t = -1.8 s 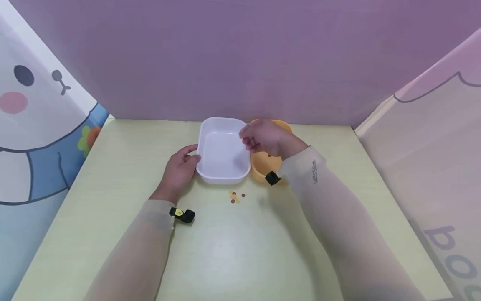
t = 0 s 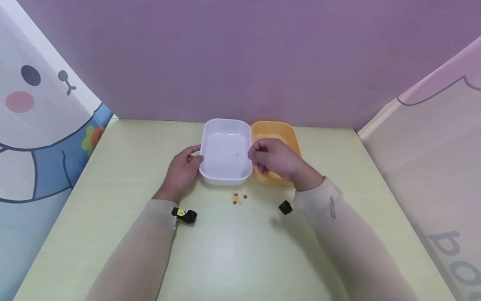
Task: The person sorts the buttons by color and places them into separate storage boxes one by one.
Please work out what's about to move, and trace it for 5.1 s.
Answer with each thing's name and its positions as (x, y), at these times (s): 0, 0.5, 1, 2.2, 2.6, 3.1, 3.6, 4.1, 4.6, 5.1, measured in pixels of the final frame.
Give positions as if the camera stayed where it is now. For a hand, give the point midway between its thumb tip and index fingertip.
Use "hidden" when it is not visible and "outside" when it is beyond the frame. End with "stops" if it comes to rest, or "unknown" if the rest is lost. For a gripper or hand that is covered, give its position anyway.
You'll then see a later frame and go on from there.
small red button: (245, 196) (245, 196) (245, 196) (246, 197) (246, 199) (246, 199) (247, 199) (248, 199) (251, 196) (259, 186)
right hand: (249, 157) (252, 183) (245, 195) (244, 200) (245, 204) (247, 205) (248, 204) (248, 205) (251, 202) (260, 191)

